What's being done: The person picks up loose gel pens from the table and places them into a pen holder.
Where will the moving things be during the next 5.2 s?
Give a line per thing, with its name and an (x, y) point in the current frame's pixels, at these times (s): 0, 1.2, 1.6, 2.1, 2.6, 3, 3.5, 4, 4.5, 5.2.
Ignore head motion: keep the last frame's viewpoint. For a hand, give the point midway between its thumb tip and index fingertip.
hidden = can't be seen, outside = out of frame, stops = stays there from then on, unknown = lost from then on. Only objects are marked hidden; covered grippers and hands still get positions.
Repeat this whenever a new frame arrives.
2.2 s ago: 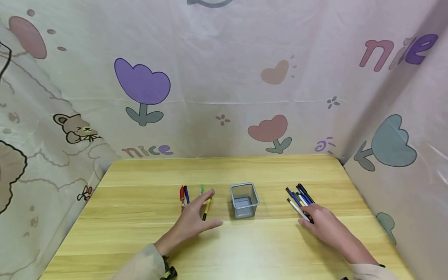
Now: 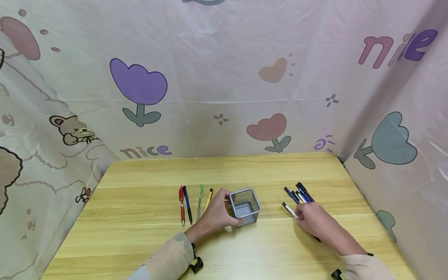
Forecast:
white pen with black grip: (294, 214) (275, 197) (266, 192) (254, 198) (254, 200) (250, 205) (246, 200) stops
right hand: (293, 221) (272, 200) (262, 194) (250, 201) (250, 207) (249, 210) (256, 210) (278, 203) (288, 203) (292, 206)

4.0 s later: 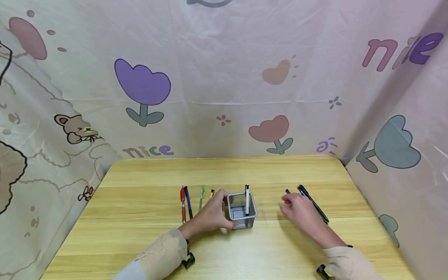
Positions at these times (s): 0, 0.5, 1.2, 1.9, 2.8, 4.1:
blue pen with black grip: (288, 192) (291, 198) (290, 200) (290, 200) (277, 197) (257, 199)
right hand: (279, 205) (290, 205) (293, 208) (291, 208) (274, 196) (254, 203)

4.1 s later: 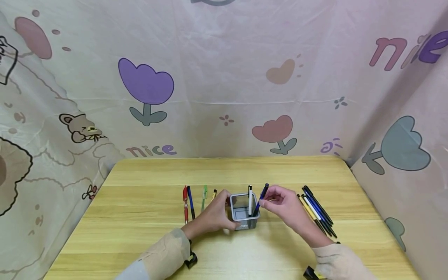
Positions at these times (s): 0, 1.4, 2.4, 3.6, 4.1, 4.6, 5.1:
blue pen with black grip: (260, 201) (252, 209) stops
yellow pen with black grip: (309, 212) (309, 212) (309, 212) (304, 205) (301, 203) (294, 199) (282, 195)
right hand: (257, 204) (260, 209) (297, 203) (304, 213) (300, 207) (291, 198) (280, 192)

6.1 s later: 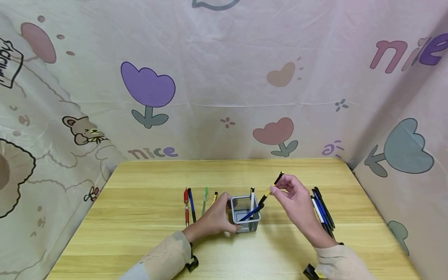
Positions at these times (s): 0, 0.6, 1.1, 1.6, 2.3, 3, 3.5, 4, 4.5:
yellow pen with black grip: (270, 191) (261, 198) (249, 211) stops
white pen with black grip: (319, 213) (319, 213) (319, 213) (319, 213) (316, 207) (313, 202) (313, 207) (311, 206) (311, 199)
right hand: (270, 187) (260, 195) (257, 199) (260, 198) (283, 200) (309, 210) (314, 215) (314, 215) (309, 201)

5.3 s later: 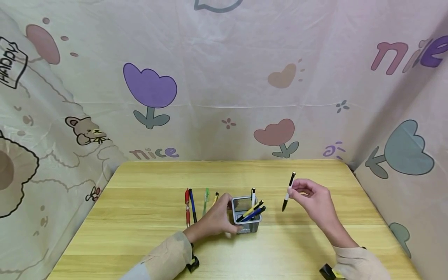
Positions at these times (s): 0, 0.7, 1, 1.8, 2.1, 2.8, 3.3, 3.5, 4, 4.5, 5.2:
white pen with black grip: (288, 192) (270, 188) (265, 194) (254, 205) stops
blue pen with black grip: (325, 217) (325, 217) (325, 217) (325, 217) (325, 217) (323, 210) (321, 206) (323, 206) (320, 210) (319, 209) (303, 204)
right hand: (286, 190) (272, 189) (265, 193) (261, 200) (270, 199) (304, 205) (317, 209) (319, 209) (319, 217) (318, 216) (298, 203)

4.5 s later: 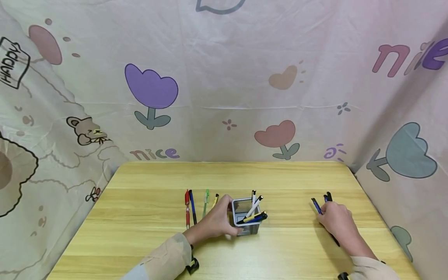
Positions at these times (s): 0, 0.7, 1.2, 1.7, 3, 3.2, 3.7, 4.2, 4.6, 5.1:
blue pen with black grip: (320, 211) (303, 206) (290, 198) (273, 199) (251, 216) stops
right hand: (319, 218) (299, 205) (287, 201) (272, 201) (277, 204) (287, 202) (313, 204) (323, 211) (325, 215) (329, 216)

